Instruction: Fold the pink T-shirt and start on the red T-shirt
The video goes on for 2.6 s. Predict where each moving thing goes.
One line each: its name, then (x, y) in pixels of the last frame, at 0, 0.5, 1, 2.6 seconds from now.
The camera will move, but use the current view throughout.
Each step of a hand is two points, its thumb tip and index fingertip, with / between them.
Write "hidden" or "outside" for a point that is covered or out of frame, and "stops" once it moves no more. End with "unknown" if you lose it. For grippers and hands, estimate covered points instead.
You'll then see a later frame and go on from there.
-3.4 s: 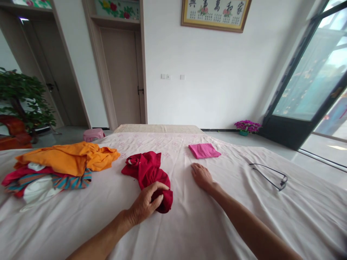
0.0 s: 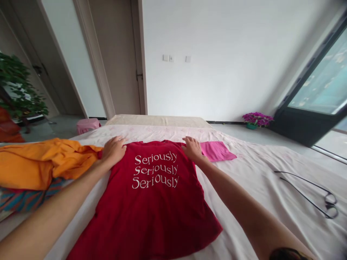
red T-shirt with white lettering: (152, 195) (152, 195) (153, 198) (145, 119)
left hand: (126, 145)/(128, 138) (126, 164)/(125, 157) (134, 232)/(143, 231) (95, 97)/(102, 95)
right hand: (183, 145)/(183, 138) (185, 154)/(183, 149) (188, 155)/(189, 157) unknown

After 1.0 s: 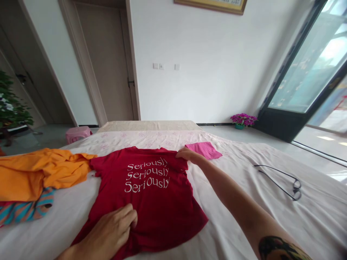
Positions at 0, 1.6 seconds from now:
red T-shirt with white lettering: (145, 199) (135, 126)
left hand: (127, 232)/(135, 230) (87, 108)/(94, 106)

